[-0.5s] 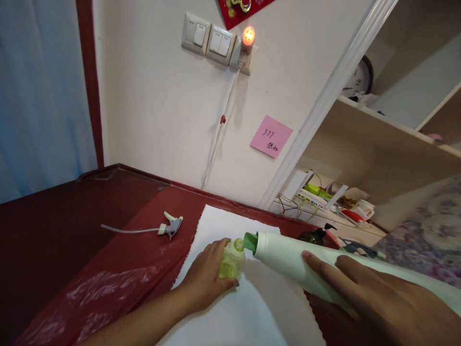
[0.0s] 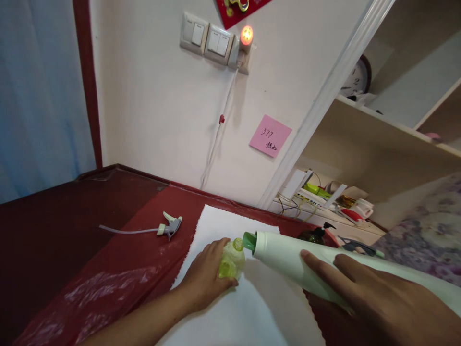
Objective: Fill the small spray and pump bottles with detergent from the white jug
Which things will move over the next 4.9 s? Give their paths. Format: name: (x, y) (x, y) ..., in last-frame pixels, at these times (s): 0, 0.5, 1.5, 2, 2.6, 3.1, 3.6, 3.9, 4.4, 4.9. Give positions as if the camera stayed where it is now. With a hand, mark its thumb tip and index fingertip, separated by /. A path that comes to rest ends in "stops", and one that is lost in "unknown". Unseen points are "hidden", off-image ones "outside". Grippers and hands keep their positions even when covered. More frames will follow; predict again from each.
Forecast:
white detergent jug with green spout: (337, 274) (337, 274) (337, 274) (330, 295) (324, 264) (297, 255) stops
grey trigger spray head with tube: (170, 226) (170, 226) (170, 226) (170, 226) (170, 226) (173, 223) (169, 223) (197, 184) (256, 169) (239, 204)
small round yellow-green bottle: (232, 260) (232, 260) (232, 260) (233, 261) (238, 261) (241, 265) stops
left hand: (232, 282)/(230, 242) (232, 282)/(230, 242) (232, 282)/(230, 241) (231, 280)/(230, 241) (218, 279)/(220, 227) (165, 223)/(167, 213) (162, 231)/(165, 231) (195, 193)/(193, 185) (258, 179)/(247, 174) (245, 214)/(237, 207)
right hand: (342, 291)/(303, 257) (341, 292)/(302, 257) (340, 289)/(302, 256) (322, 297)/(312, 266) (342, 253)/(347, 238) (316, 250)/(319, 239) (375, 300)/(384, 284) (339, 318)/(349, 302) (311, 323)/(311, 310) (299, 320)/(301, 310)

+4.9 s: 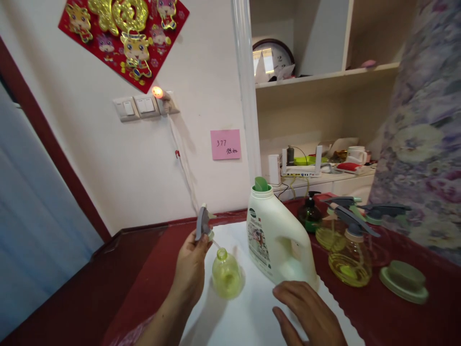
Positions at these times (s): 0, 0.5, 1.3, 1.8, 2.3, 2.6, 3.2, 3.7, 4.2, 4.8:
grey trigger spray head with tube: (203, 224) (218, 241) (226, 255) (224, 253) (221, 252) (221, 251) (220, 250) (222, 253) (220, 249) (222, 248)
left hand: (208, 231)/(207, 226) (222, 245)/(222, 236) (235, 273)/(230, 253) (236, 273)/(232, 256) (233, 267)/(227, 253) (225, 259)/(226, 254) (226, 264)/(225, 252) (227, 264)/(224, 250) (228, 263)/(224, 250) (228, 257)/(226, 250)
right hand: (282, 306)/(274, 296) (229, 239)/(202, 230) (228, 258)/(227, 259) (229, 255)/(229, 258) (225, 255)/(225, 256) (224, 254)/(222, 250) (220, 250)/(222, 254) (226, 249)/(221, 258) (221, 249)/(224, 253) (223, 250)/(227, 255)

